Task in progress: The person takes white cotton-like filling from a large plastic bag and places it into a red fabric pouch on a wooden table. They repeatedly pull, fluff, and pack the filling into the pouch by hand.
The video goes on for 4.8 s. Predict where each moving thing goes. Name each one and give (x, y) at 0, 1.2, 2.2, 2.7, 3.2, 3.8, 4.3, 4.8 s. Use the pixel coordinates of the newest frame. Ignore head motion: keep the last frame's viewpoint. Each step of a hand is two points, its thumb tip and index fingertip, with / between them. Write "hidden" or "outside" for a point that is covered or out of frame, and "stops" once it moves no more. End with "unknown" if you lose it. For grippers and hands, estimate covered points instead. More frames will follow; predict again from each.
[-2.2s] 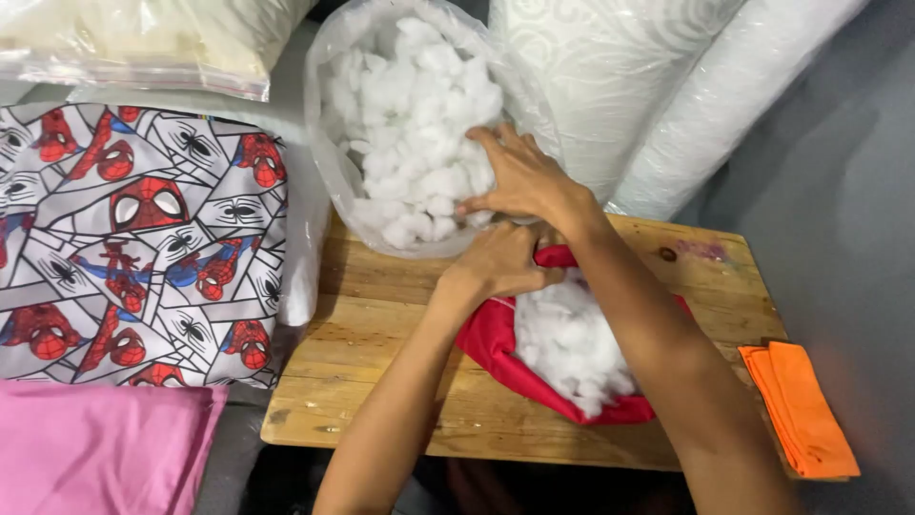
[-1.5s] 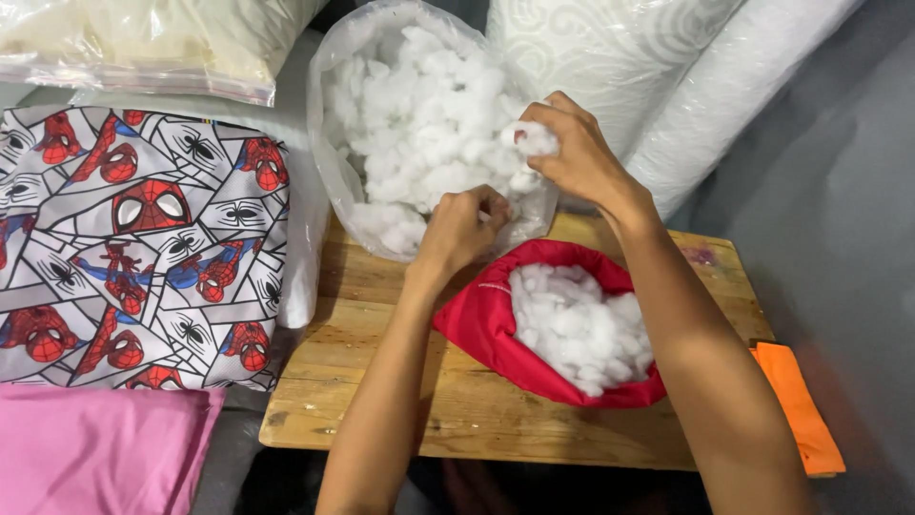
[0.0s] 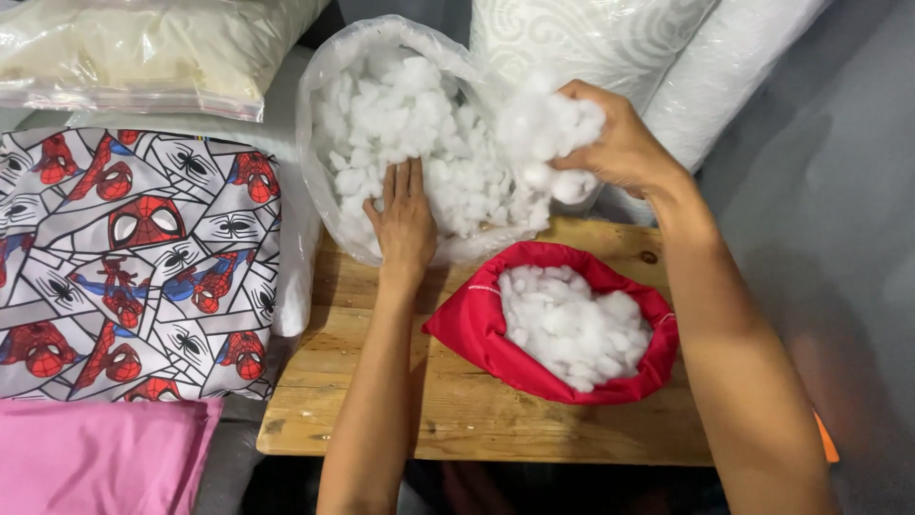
large clump of white filling: (550, 139) (406, 353) (431, 351) (455, 360) (452, 367) (461, 369) stops
small tuft of white filling: hidden hidden hidden hidden (478, 391) (639, 347) (631, 359) (651, 324)
left hand: (423, 217)/(413, 159) (364, 149)/(370, 151) (466, 405)/(476, 386) (451, 414)/(461, 359) (436, 416)/(442, 364) (461, 422)/(440, 384) (558, 343)/(564, 340) (569, 343)/(564, 335)
right hand: (548, 165)/(548, 115) (407, 405)/(396, 299) (602, 334)/(604, 323) (595, 382)/(587, 376) (482, 394)/(480, 382) (615, 356)/(619, 341) (616, 368)/(612, 354) (639, 332)/(641, 311)

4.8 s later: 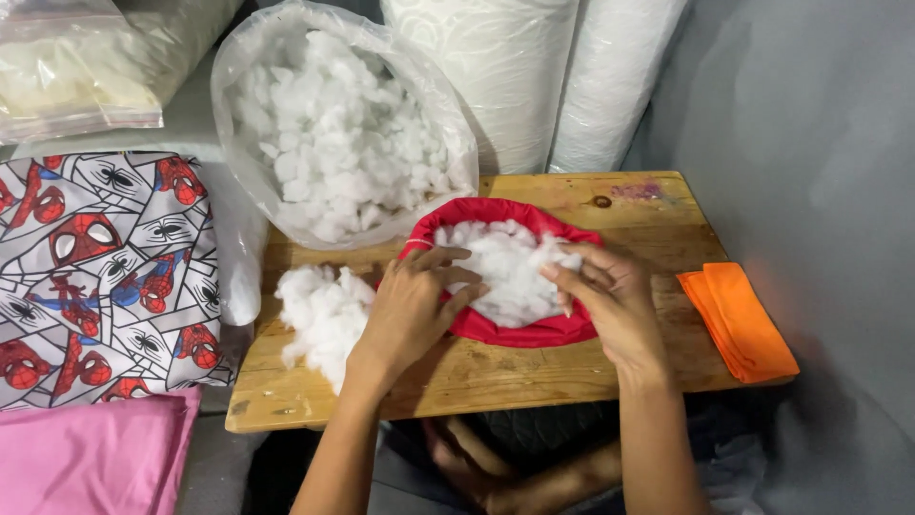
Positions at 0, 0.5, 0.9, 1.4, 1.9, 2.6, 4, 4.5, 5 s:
large clump of white filling: (326, 318) (326, 318) (326, 318) (326, 318) (343, 320) (340, 324) (357, 326) stops
small tuft of white filling: (563, 260) (515, 269) (574, 237) hidden hidden hidden hidden hidden hidden
small tuft of white filling: hidden hidden hidden hidden hidden (394, 349) (424, 325) (479, 306) (546, 242)
left hand: (477, 289)/(476, 283) (500, 279)/(504, 250) (448, 254)/(442, 231) (434, 280)/(436, 274) (382, 386)/(358, 312) (364, 379)/(349, 332) (394, 339)/(405, 321) (460, 318)/(468, 299) (513, 233)/(515, 228)
right hand: (551, 269)/(555, 249) (517, 286)/(529, 257) (568, 247)/(576, 236) (560, 235)/(546, 214) (406, 366)/(377, 312) (407, 359)/(411, 350) (452, 335)/(447, 321) (489, 316)/(491, 307) (574, 259)/(577, 247)

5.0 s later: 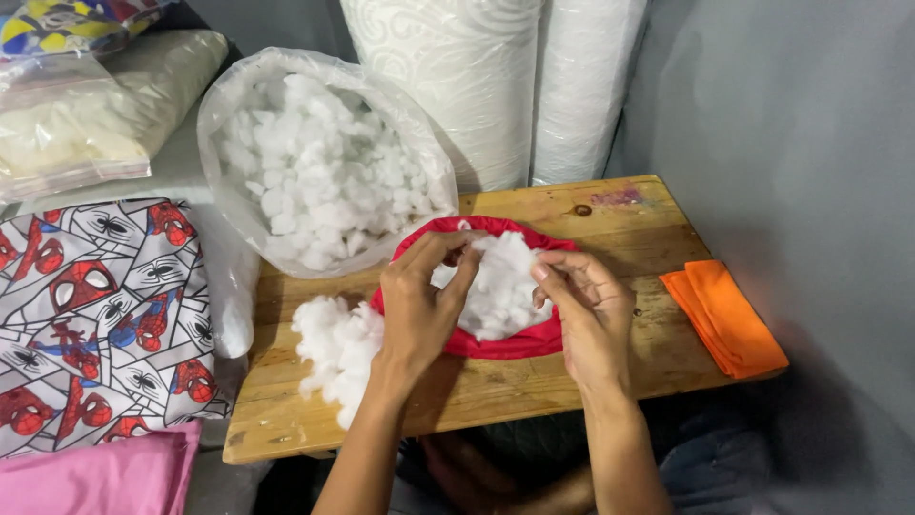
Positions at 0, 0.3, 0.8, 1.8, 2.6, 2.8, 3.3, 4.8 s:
small tuft of white filling: (508, 255) (513, 246) (519, 249) (553, 231) hidden hidden hidden hidden
left hand: (474, 249)/(474, 244) (494, 243)/(492, 234) (490, 241)/(490, 229) (453, 227)/(461, 206) (483, 247)/(473, 242) (425, 228)/(431, 219) (397, 424)/(381, 340) (465, 293)/(464, 274)
right hand: (537, 269)/(541, 257) (528, 267)/(539, 228) (543, 256)/(548, 243) (563, 236)/(571, 226) (536, 245)/(518, 238) (509, 269)/(495, 263) (393, 396)/(376, 375) (595, 287)/(591, 262)

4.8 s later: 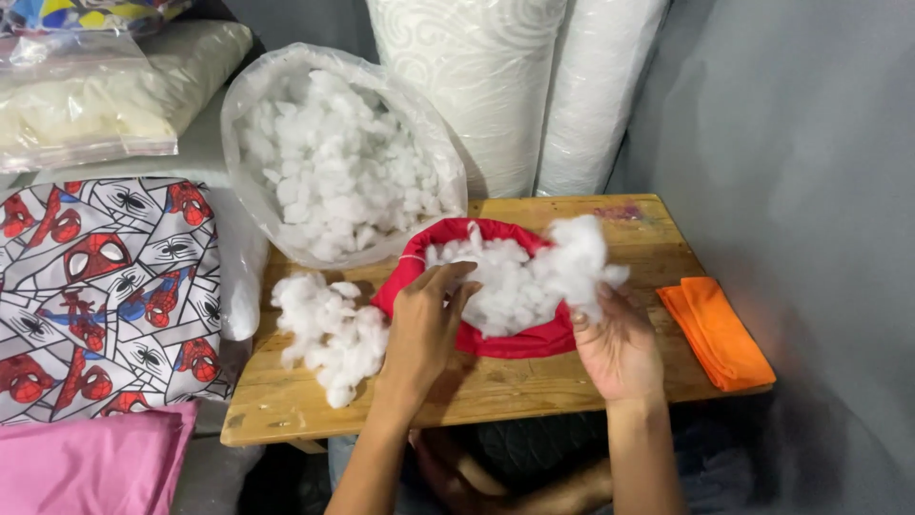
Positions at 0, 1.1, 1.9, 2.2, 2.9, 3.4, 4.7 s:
medium wad of white filling: (579, 262) (558, 254) (536, 257) (543, 269) (566, 258) (506, 268) (572, 281)
left hand: (476, 285)/(476, 267) (482, 277)/(487, 269) (515, 293)/(506, 263) (498, 282)/(488, 259) (496, 309)/(494, 305) (497, 254)/(492, 244) (399, 220)/(401, 222)
right hand: (600, 287)/(597, 263) (561, 277)/(568, 263) (526, 277)/(558, 234) (524, 266)/(534, 246) (565, 244)/(560, 240) (515, 267)/(513, 259) (541, 277)/(550, 267)

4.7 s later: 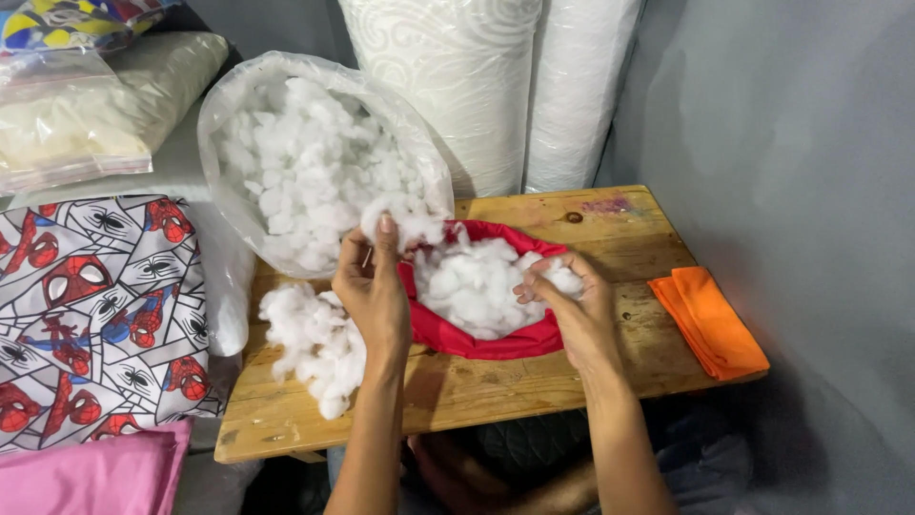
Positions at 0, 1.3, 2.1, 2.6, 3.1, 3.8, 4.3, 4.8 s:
medium wad of white filling: (559, 280) (518, 262) (533, 261) (524, 270) (526, 273) (526, 271) hidden hidden
left hand: (381, 228)/(384, 229) (500, 277)/(498, 254) (479, 259)/(475, 239) (495, 269)/(485, 249) (494, 277)/(487, 255) (498, 281)/(489, 258) (488, 276)/(479, 257) (478, 271)/(470, 253)
right hand: (528, 278)/(537, 268) (513, 279)/(515, 263) (524, 268)/(534, 237) (513, 263)/(509, 243) (502, 267)/(499, 257) (510, 262)/(509, 260) (557, 266)/(548, 268) (552, 326)/(536, 311)

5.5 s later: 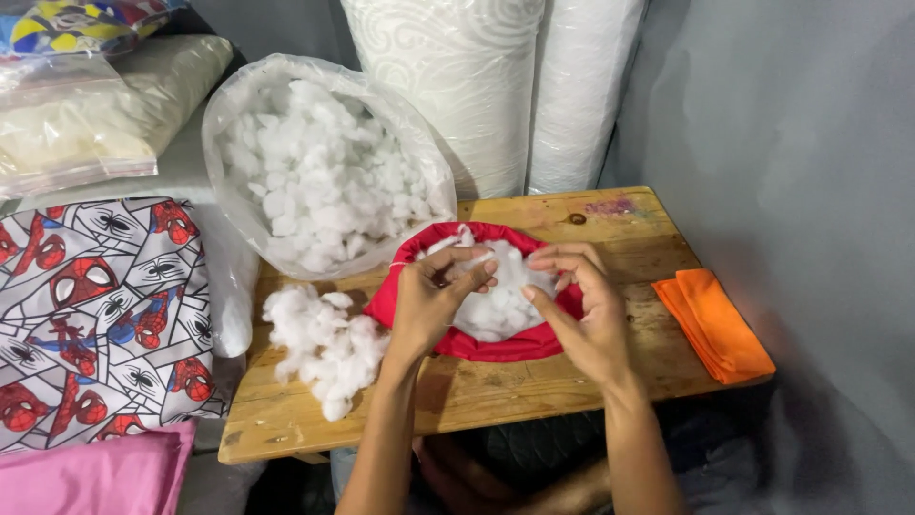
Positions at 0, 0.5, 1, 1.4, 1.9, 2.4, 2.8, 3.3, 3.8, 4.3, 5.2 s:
medium wad of white filling: hidden hidden hidden hidden (533, 267) (586, 254) (539, 223) (495, 216) (535, 224) (554, 222) (551, 215)
left hand: (499, 269)/(492, 250) (530, 279)/(529, 272) (526, 268)/(524, 258) (521, 268)/(516, 256) (520, 263)/(519, 245) (393, 196)/(390, 191) (469, 287)/(465, 271) (477, 222)/(468, 210) (453, 218)/(447, 216) (516, 290)/(502, 289) (465, 203)/(454, 194)
right hand: (523, 290)/(531, 266) (478, 348)/(485, 324) (518, 385)/(514, 377) (553, 450)/(545, 460) (514, 283)/(519, 238) (570, 235)/(567, 225) (523, 207)/(530, 195) (497, 198)/(501, 196) (516, 221)/(516, 209) (537, 235)/(541, 201) (545, 221)/(555, 207)

